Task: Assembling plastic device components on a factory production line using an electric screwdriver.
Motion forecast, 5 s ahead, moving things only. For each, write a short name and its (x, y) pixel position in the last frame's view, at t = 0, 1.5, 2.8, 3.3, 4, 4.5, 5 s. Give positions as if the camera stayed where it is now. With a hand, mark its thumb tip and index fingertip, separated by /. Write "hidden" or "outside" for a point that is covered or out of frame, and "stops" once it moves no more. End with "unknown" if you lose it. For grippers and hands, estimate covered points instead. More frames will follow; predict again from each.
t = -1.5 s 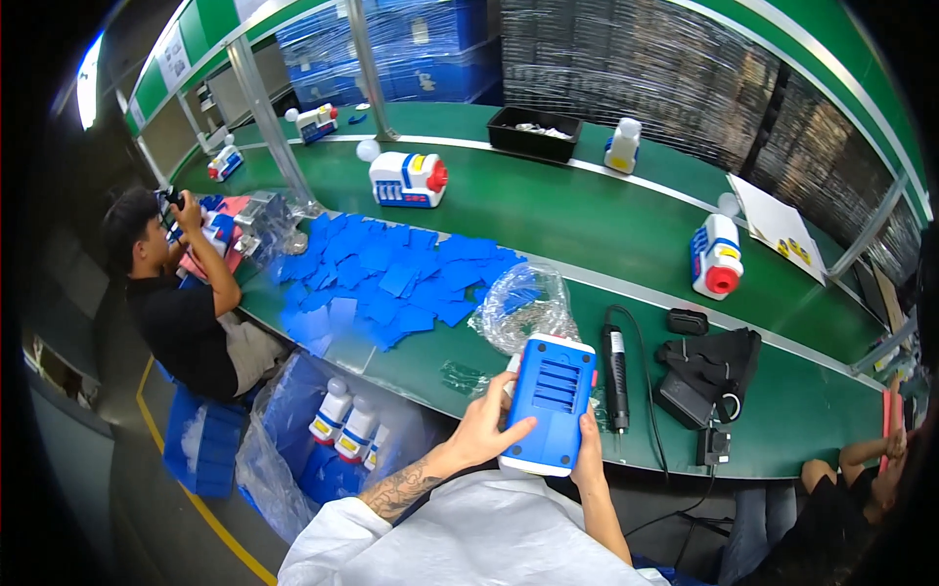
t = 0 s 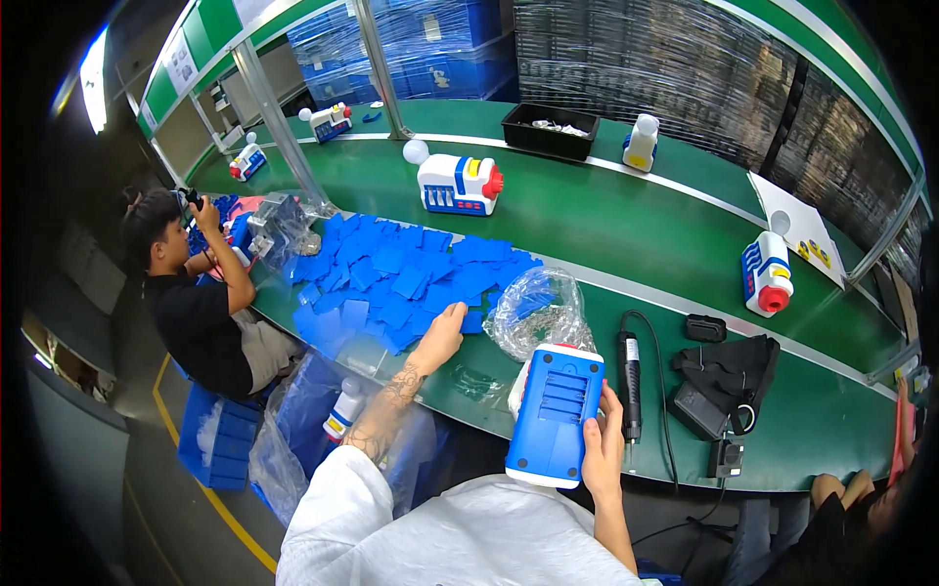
black electric screwdriver: (631, 385) (631, 385) (631, 385) (631, 385) (706, 369) (720, 363) (728, 373)
left hand: (456, 330)/(464, 313) (558, 381)/(582, 364) (560, 381)/(563, 353) (559, 354)/(563, 333) (541, 308)/(544, 303) (551, 326)/(553, 321) (542, 325)/(542, 323)
right hand: (587, 419)/(606, 385) (586, 414)/(599, 386) (591, 379)/(591, 359) (628, 356)/(623, 340) (720, 354)/(735, 344) (770, 369)/(765, 337) (778, 382)/(774, 342)

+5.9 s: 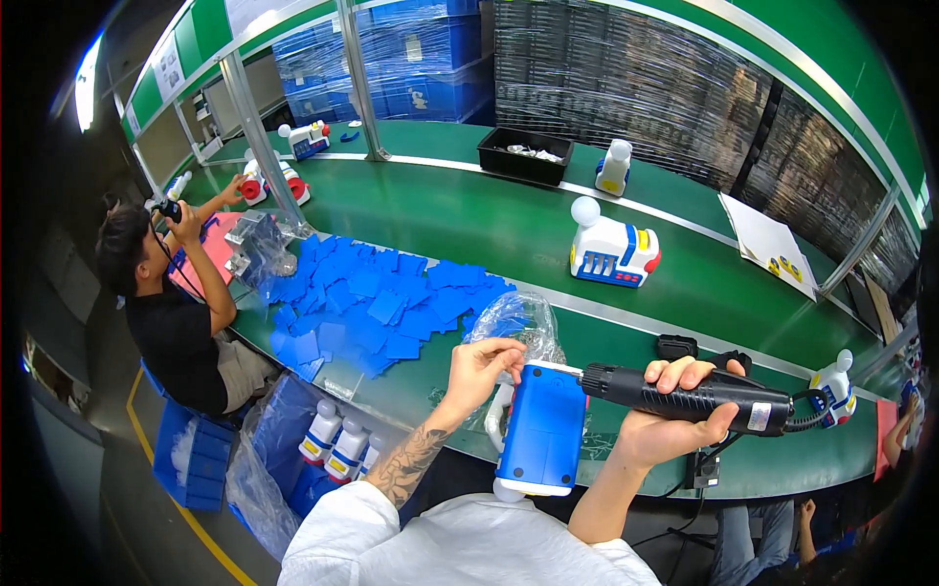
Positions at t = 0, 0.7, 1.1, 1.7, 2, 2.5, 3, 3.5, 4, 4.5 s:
white and blue toy train: (541, 428) (541, 428) (541, 428) (543, 431) (544, 430) (545, 431) (545, 431) (493, 423) (501, 405) (619, 348)
black electric screwdriver: (684, 398) (665, 419) (668, 415) (642, 342) (637, 332) (631, 331) (628, 334) (687, 364) (596, 396) (599, 392)
small metal screw: (525, 360) (542, 388) (547, 390) hidden hidden hidden hidden hidden hidden hidden
left hand: (517, 354)/(522, 349) (535, 387)/(535, 380) (540, 387)/(539, 381) (561, 411)/(563, 383) (556, 410)/(559, 381) (559, 411)/(562, 366) (558, 411)/(560, 367) (492, 411)/(488, 360) (483, 398)/(457, 327) (583, 381)/(636, 383)
right hand: (738, 412)/(734, 357) (710, 447)/(702, 379) (711, 439)/(702, 372) (624, 331)/(635, 307) (617, 319)/(627, 298) (604, 318)/(613, 310) (604, 322)/(611, 316) (658, 351)/(684, 329) (594, 367)/(613, 376) (682, 351)/(663, 335)

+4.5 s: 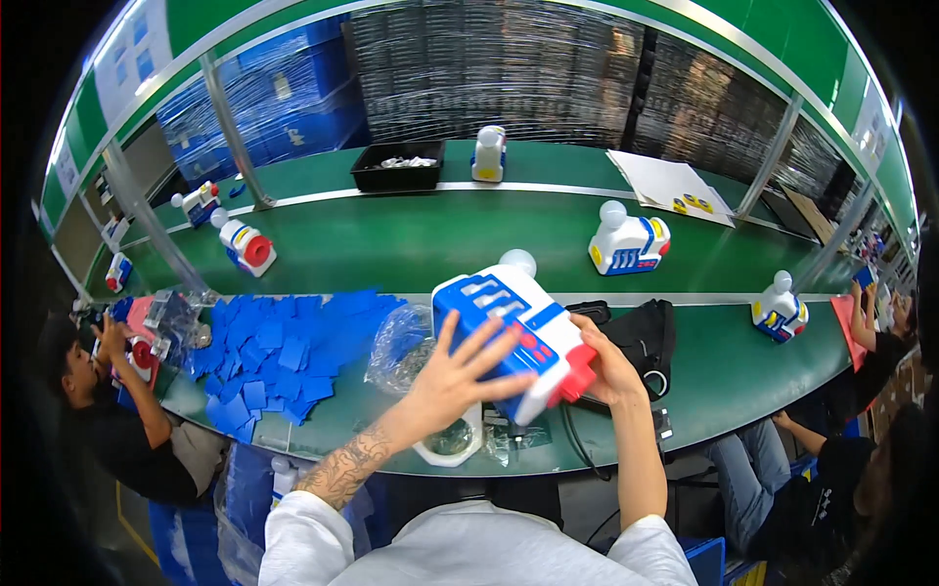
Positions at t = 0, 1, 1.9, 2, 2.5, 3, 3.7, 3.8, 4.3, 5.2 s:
white and blue toy train: (511, 340) (599, 250) stops
white and blue toy train: (629, 245) (661, 258) (535, 389) (489, 397) (462, 423) (466, 436) stops
blue plastic battery cover: hidden hidden hidden hidden hidden hidden hidden hidden (445, 401) (460, 420)
left hand: (486, 381)/(536, 371) (461, 450)/(455, 428) (447, 369)/(498, 365) (434, 397)/(455, 376) (431, 417)/(403, 373) (441, 429)/(419, 394) (370, 341)/(349, 327) (368, 343)/(351, 329) (428, 403)/(431, 376) (441, 422)/(433, 377)
right hand: (584, 324)/(565, 313) (664, 255)/(658, 230) (586, 433)/(601, 408) (535, 443)/(539, 428) (516, 417)/(490, 409) (499, 409)/(518, 368) (482, 416)/(494, 378) (482, 415)/(494, 378) (476, 414)/(489, 377) (477, 402)/(487, 369)

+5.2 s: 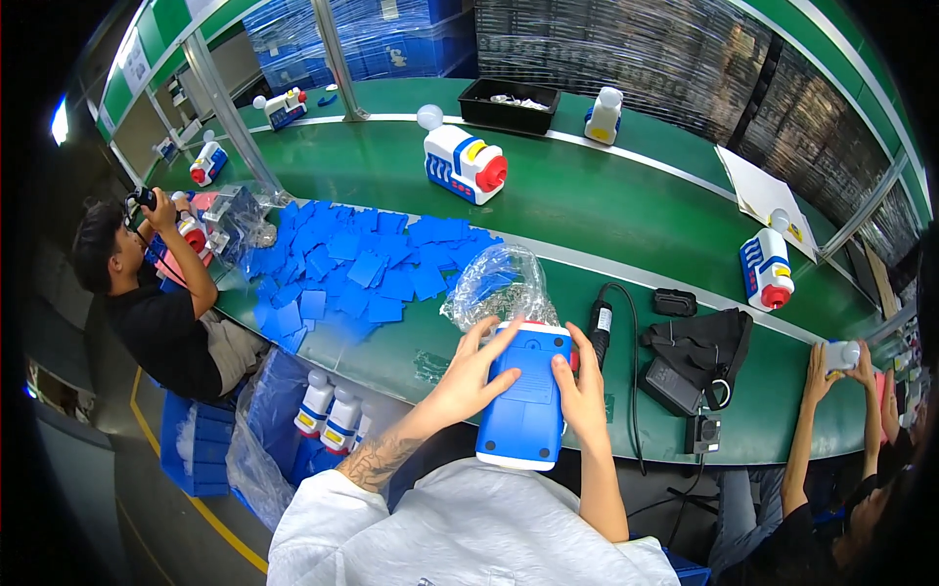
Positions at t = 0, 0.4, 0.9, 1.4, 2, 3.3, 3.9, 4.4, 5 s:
white and blue toy train: (525, 396) (531, 393) (529, 391) (529, 391) (529, 391) (529, 395) (531, 396) (527, 396) (475, 390)
black electric screwdriver: (599, 337) (599, 337) (597, 348) (657, 363) (679, 401) (603, 286) (593, 272) (592, 276) (649, 310)
left hand: (513, 371)/(518, 322) (515, 352)/(509, 313) (502, 310)/(506, 308) (500, 299)/(502, 292) (512, 350)/(513, 343) (533, 375)/(536, 339) (539, 374)/(531, 320) (540, 375)/(533, 320) (475, 366)/(464, 317)
right hand: (554, 358)/(571, 326) (559, 350)/(564, 325) (587, 339)/(614, 320) (662, 349)/(665, 332) (753, 443)/(742, 349) (579, 274)/(592, 246) (558, 264)/(578, 249) (556, 271)/(574, 255) (631, 286)/(659, 285)

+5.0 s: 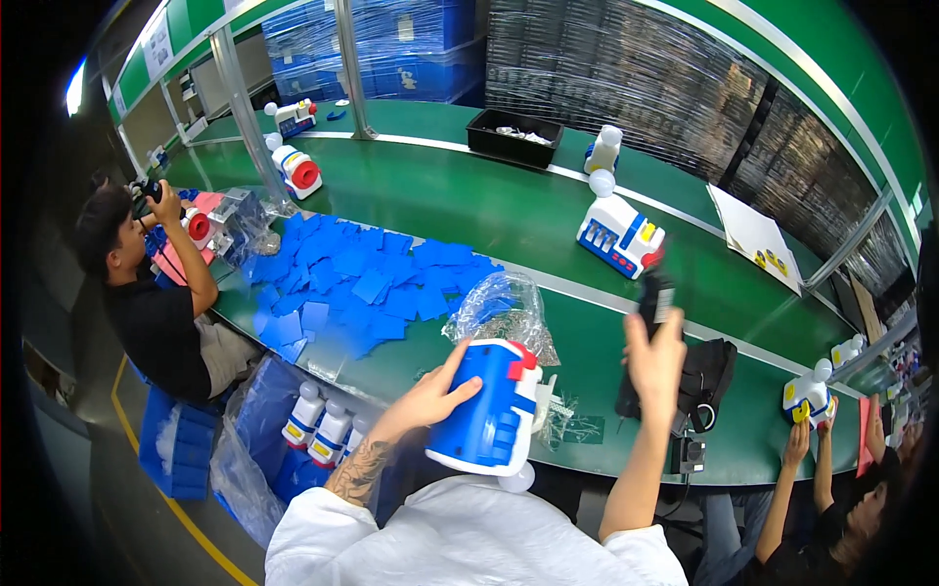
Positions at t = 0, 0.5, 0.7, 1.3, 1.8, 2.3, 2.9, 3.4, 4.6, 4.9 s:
white and blue toy train: (486, 407) (533, 369) (573, 356) (610, 222) (642, 232) stops
white and blue toy train: (621, 237) (621, 237) (621, 237) (621, 237) (687, 237) (707, 257) (583, 391) (540, 412) stops
black electric screwdriver: (646, 340) (585, 393) (587, 389) (595, 369) stops
left hand: (481, 386)/(471, 340) (498, 403)/(467, 291) (550, 403)/(597, 399) (518, 419)/(530, 391) (515, 421)/(521, 400) (515, 422)/(518, 407) (515, 353)/(538, 343) (520, 402)/(503, 344) (449, 310)/(420, 286) (424, 324)/(426, 302)
right hand: (630, 317)/(655, 317) (587, 350)/(592, 349) (681, 348)/(628, 335) (582, 243)/(608, 221) (665, 264)/(687, 231) (678, 291)/(706, 265) (583, 411)/(610, 395) (577, 396)/(564, 371) (546, 394)/(568, 362) (549, 393)/(569, 363)

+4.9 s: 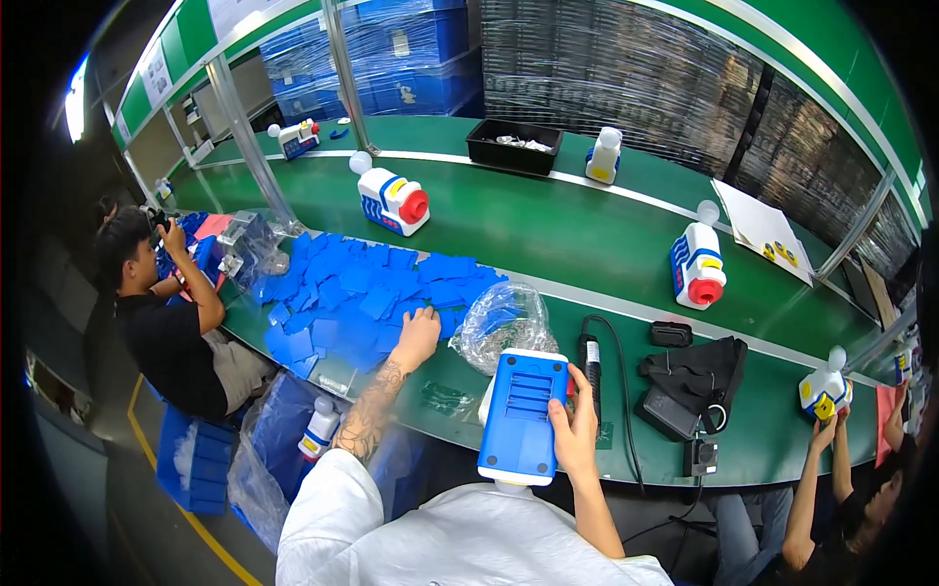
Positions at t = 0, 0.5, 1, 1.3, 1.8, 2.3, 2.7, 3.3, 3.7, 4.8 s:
black electric screwdriver: (591, 375) (591, 375) (591, 375) (591, 375) (591, 375) (591, 375) (591, 375) (591, 375) (591, 375) (715, 398)
blue plastic battery cover: (423, 309) (487, 330) (526, 390) (530, 396) (528, 388) (528, 397) stops
left hand: (430, 337)/(431, 315) (472, 335)/(470, 311) (511, 381)/(520, 366) (517, 383)/(522, 369) (516, 375)/(518, 364) (513, 385)/(521, 363) (527, 393)/(518, 349) (518, 380)/(520, 356) (508, 356)/(515, 343) (504, 335)/(505, 350)
right hand: (550, 400)/(570, 369) (559, 396)/(572, 368) (556, 396)/(565, 370) (560, 393)/(568, 368) (555, 396)/(567, 370) (555, 397)/(569, 369) (553, 383)/(564, 355) (553, 381)/(561, 358) (574, 370)/(568, 357) (767, 388)/(751, 359)

